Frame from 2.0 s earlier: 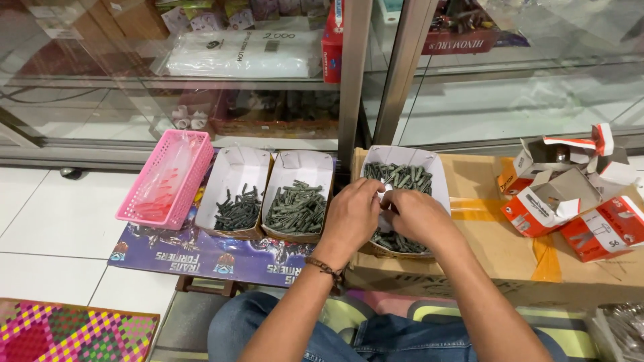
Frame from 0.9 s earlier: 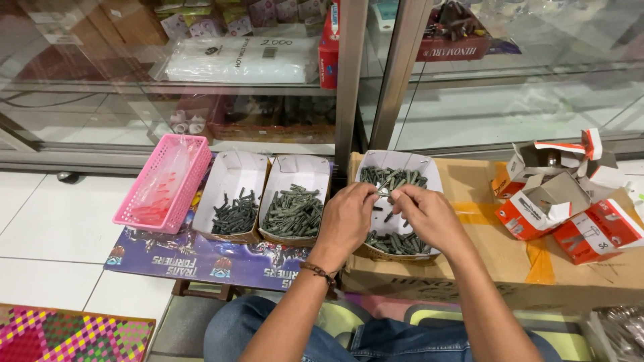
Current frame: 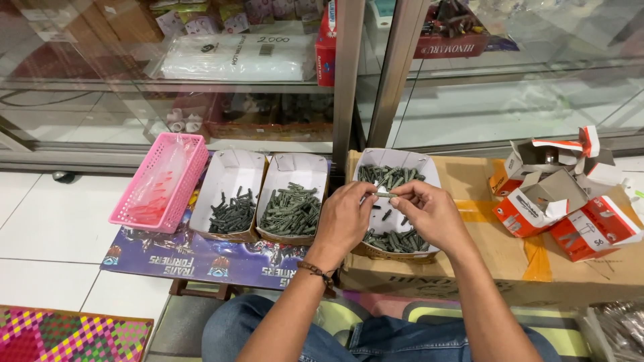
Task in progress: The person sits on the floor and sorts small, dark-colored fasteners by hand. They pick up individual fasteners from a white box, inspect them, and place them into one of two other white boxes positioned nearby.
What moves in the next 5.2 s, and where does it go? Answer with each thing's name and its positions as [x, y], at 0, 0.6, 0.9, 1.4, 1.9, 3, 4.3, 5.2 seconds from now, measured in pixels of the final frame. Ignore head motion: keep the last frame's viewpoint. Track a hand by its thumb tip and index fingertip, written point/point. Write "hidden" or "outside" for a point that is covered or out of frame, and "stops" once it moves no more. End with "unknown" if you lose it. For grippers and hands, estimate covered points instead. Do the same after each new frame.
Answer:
gray-green plastic wall plug: [384, 195] [384, 195] [384, 196] [342, 195] [276, 203] hidden hidden hidden
left hand: [374, 198]/[374, 190] [374, 198]/[375, 193] [373, 198]/[377, 194] [331, 201]/[334, 193] [263, 212]/[271, 206] [370, 205]/[380, 198] [370, 201]/[376, 195] [371, 196]/[372, 197]
right hand: [396, 205]/[394, 194] [399, 200]/[391, 200] [394, 204]/[392, 199] [354, 204]/[351, 193] [292, 208]/[287, 206] [382, 196]/[380, 192] [389, 206]/[384, 204] [390, 201]/[383, 206]

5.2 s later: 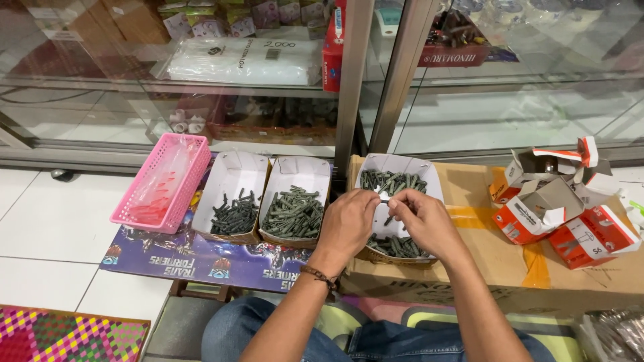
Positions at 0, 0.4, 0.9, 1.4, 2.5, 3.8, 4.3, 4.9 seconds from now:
dark plastic wall plug: [384, 201] [384, 201] [385, 202] [385, 202] [324, 199] hidden hidden hidden
left hand: [377, 199]/[378, 200] [376, 203]/[378, 198] [376, 204]/[379, 200] [375, 202]/[378, 202] [314, 204]/[315, 200] [269, 217]/[276, 212] [377, 216]/[386, 210] [379, 214]/[380, 203]
right hand: [395, 205]/[388, 209] [395, 210]/[390, 204] [394, 209]/[390, 206] [395, 208]/[389, 208] [340, 206]/[337, 198] [319, 202]/[317, 195] [393, 226]/[395, 220] [392, 213]/[384, 202]

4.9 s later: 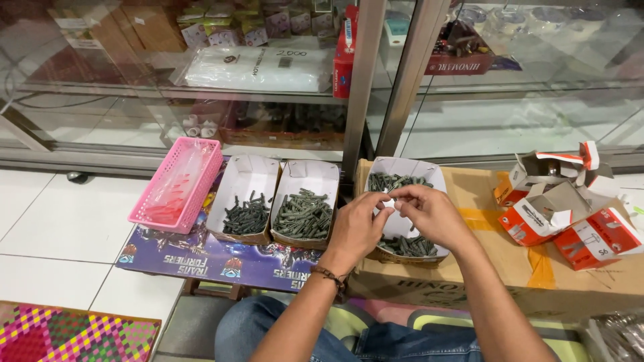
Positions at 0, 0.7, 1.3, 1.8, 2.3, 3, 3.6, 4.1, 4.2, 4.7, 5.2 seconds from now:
dark plastic wall plug: [388, 198] [403, 198] [398, 199] [395, 200] [396, 200] [395, 201] [395, 202] [392, 202] [385, 202] [289, 204] [236, 209]
left hand: [389, 211]/[390, 200] [393, 199]/[399, 197] [390, 201]/[393, 197] [388, 201]/[390, 198] [388, 202]/[390, 198] [386, 200]/[388, 205] [385, 203]/[389, 199] [382, 205]/[389, 201] [374, 205]/[382, 201] [279, 212]/[285, 202] [228, 221]/[232, 214]
right hand: [402, 209]/[394, 199] [411, 198]/[406, 203] [408, 205]/[402, 205] [404, 207]/[402, 199] [405, 209]/[401, 200] [405, 202]/[398, 211] [404, 211]/[400, 202] [402, 209]/[398, 201] [397, 208]/[393, 200] [303, 212]/[300, 208] [250, 213]/[245, 214]

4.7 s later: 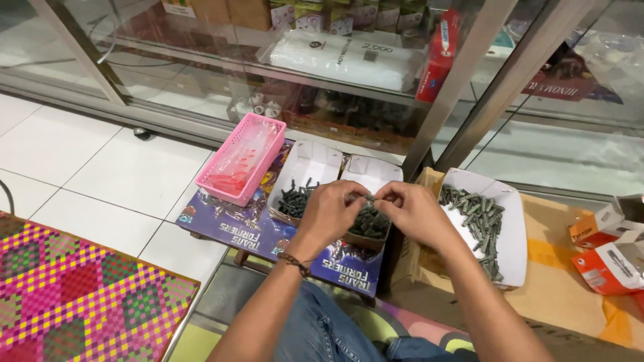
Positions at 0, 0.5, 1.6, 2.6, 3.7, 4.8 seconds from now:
dark plastic wall plug: [369, 198] [313, 191] hidden hidden hidden hidden
left hand: [360, 203]/[367, 195] [302, 201]/[307, 195] [464, 218]/[477, 215] [459, 219]/[462, 212] stops
right hand: [381, 209]/[378, 204] [326, 198]/[320, 197] [469, 214]/[460, 209] [463, 222]/[464, 225] [490, 225]/[483, 217] [486, 228]/[481, 219]

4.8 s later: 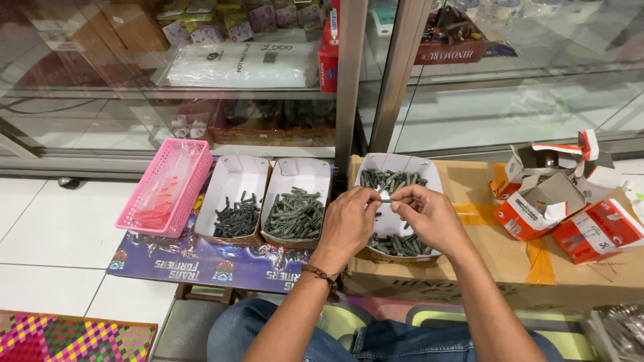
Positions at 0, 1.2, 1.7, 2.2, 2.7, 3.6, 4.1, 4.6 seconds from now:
dark plastic wall plug: [385, 201] [385, 201] [385, 203] [379, 201] [284, 209] hidden hidden hidden
left hand: [376, 204]/[377, 201] [376, 204]/[377, 202] [377, 207]/[378, 201] [371, 205]/[376, 200] [274, 215]/[278, 211] [269, 218]/[273, 214] [374, 206]/[385, 200] [375, 203]/[378, 194]
right hand: [398, 208]/[393, 201] [398, 206]/[393, 209] [397, 211]/[394, 202] [392, 209]/[390, 199] [298, 216]/[293, 209] [319, 197]/[315, 190] [388, 220]/[387, 215] [389, 208]/[383, 204]

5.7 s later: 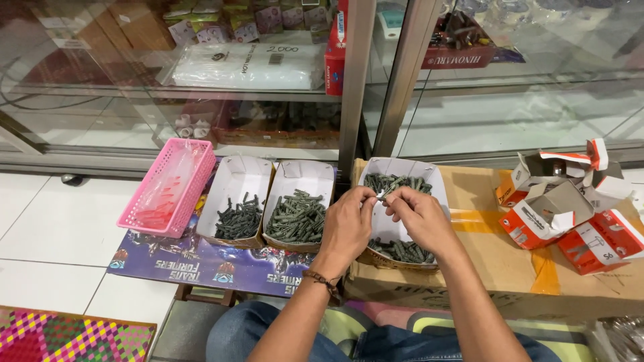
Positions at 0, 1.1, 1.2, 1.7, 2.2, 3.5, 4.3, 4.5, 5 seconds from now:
dark plastic wall plug: [380, 198] [381, 201] [381, 201] [382, 201] [382, 201] [232, 217] hidden hidden hidden
left hand: [373, 199]/[375, 198] [373, 203]/[375, 199] [374, 203]/[376, 199] [371, 199]/[375, 203] [372, 203]/[376, 200] [221, 227]/[225, 224] [262, 221]/[268, 217] [325, 220]/[330, 214] [376, 225]/[381, 222]
right hand: [395, 200]/[387, 210] [392, 206]/[389, 200] [392, 207]/[389, 200] [396, 199]/[390, 210] [394, 206]/[388, 201] [242, 221]/[241, 220] [307, 210]/[301, 203] [370, 222]/[367, 216] [399, 247]/[401, 243]

